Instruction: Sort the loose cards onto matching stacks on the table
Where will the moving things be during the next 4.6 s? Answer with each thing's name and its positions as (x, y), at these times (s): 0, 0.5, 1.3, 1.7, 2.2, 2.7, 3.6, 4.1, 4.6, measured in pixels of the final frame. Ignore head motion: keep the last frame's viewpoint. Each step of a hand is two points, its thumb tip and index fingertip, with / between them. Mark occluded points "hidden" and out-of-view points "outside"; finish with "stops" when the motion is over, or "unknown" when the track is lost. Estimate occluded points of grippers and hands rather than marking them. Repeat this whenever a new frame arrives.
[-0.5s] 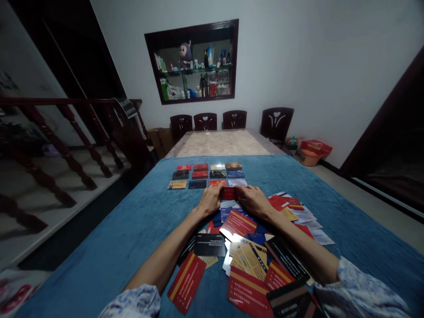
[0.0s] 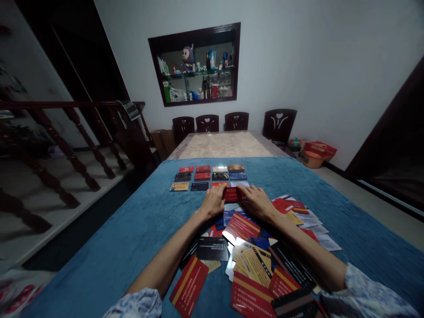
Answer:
red card: (231, 194) (231, 195) (209, 184) (202, 177) stops
left hand: (222, 200)/(227, 189) (221, 201)/(226, 189) (201, 191)/(206, 184) (195, 182)/(199, 178) (195, 180)/(198, 178) (193, 182)/(198, 177) (193, 181)/(197, 179) (194, 181)/(200, 179) (207, 190)/(213, 186)
right hand: (244, 200)/(237, 186) (240, 200)/(236, 188) (218, 189)/(217, 183) (210, 181)/(208, 176) (209, 180)/(208, 176) (211, 181)/(208, 177) (211, 180)/(209, 177) (215, 180)/(213, 176) (228, 187)/(227, 182)

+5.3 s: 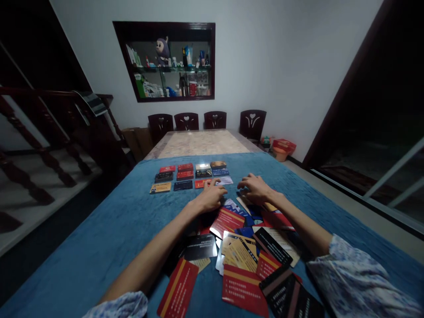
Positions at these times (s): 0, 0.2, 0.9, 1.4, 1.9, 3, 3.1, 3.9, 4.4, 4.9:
cream card: (243, 204) (243, 204) (239, 200) (235, 198) (232, 198) (229, 196) (229, 195) (230, 189) (227, 188) (227, 188)
left hand: (217, 201)/(228, 197) (228, 205)/(244, 203) (226, 201)/(235, 200) (224, 200)/(231, 199) (223, 199)/(229, 199) (222, 200)/(226, 201) (222, 199)/(227, 200) (219, 188)/(222, 191) (216, 191)/(222, 184) (217, 189)/(222, 184)
right hand: (243, 192)/(238, 190) (244, 191)/(240, 190) (242, 193)/(239, 191) (242, 199)/(239, 200) (232, 198)/(229, 195) (234, 200)/(230, 200) (235, 198)/(230, 199) (237, 185)/(233, 183) (238, 191)/(231, 183) (238, 192)/(231, 181)

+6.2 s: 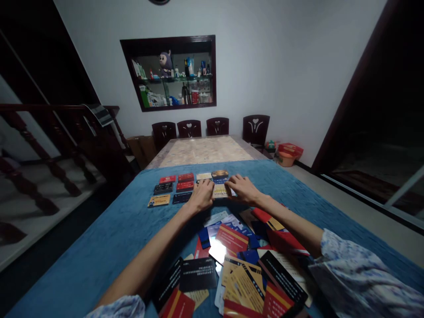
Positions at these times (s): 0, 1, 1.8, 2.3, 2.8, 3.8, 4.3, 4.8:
cream card: (221, 190) (204, 172) (203, 173) (203, 175) (204, 175) (207, 175) stops
left hand: (212, 198)/(215, 189) (197, 180)/(199, 177) (197, 180)/(198, 180) (197, 179)/(199, 181) (198, 180)/(199, 181) (204, 178)/(209, 177) (221, 190)/(228, 188) (242, 204)/(247, 204)
right hand: (230, 196)/(227, 189) (211, 177)/(210, 174) (210, 177)/(210, 177) (211, 176)/(210, 176) (211, 177)/(211, 177) (218, 172)/(215, 168) (240, 181)/(237, 182) (268, 201)/(262, 199)

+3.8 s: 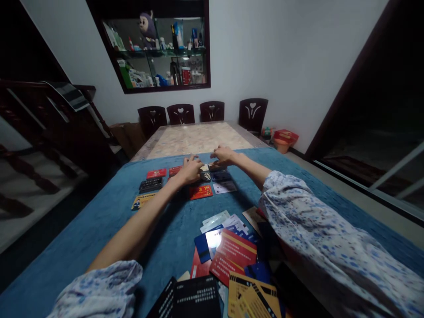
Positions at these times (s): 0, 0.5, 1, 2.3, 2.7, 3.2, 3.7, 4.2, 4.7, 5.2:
red card with white emblem: hidden (270, 206) (268, 206) (274, 208) (270, 204) (264, 198) (263, 195) (262, 191) stops
left hand: (199, 172)/(204, 170) (220, 186)/(227, 183) (245, 203)/(251, 201) (266, 216)/(262, 219) (259, 205)/(258, 213) (250, 200)/(256, 205) (249, 201)/(257, 191) (246, 196)/(254, 185) (248, 199)/(253, 185) (250, 197)/(252, 189)
right hand: (215, 164)/(211, 159) (241, 174)/(237, 175) (274, 196)/(267, 194) unknown

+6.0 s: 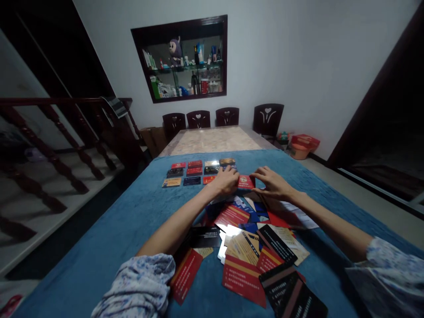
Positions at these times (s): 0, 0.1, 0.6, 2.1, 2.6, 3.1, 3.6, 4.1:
red card with white emblem: (246, 182) (242, 183) (221, 181) (176, 163) stops
left hand: (235, 187)/(238, 181) (231, 187)/(234, 182) (213, 188)/(215, 184) (174, 169)/(175, 167) (173, 169)/(173, 169) (174, 171)/(175, 171) (173, 171)/(176, 171) (174, 169)/(178, 164)
right hand: (252, 189)/(248, 179) (248, 189)/(244, 179) (229, 189)/(228, 181) (187, 168)/(186, 163) stops

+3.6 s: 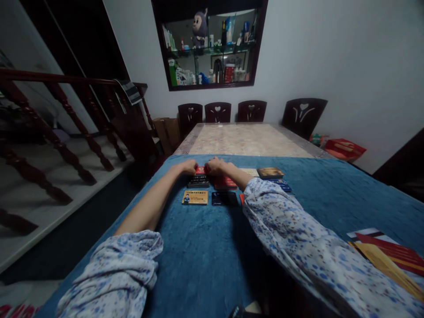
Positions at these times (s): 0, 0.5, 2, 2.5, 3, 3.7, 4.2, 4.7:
red card with white emblem: (200, 170) (200, 169) (208, 175) stops
red card with gold stripe: (318, 297) (318, 297) (318, 297) (325, 298) (300, 265) (278, 247) (274, 236) (267, 223)
left hand: (193, 175)/(196, 175) (194, 172)/(198, 165) (248, 218)/(258, 221) (327, 290)/(332, 284) (306, 281)/(314, 275) (277, 260)/(282, 249) (266, 237)/(269, 240) (256, 226)/(260, 228)
right hand: (209, 173)/(207, 171) (210, 172)/(207, 168) (271, 214)/(269, 216) (301, 229)/(297, 231) (303, 238)/(296, 239) (296, 259)/(284, 246) (292, 242)/(278, 233) (287, 232)/(274, 230)

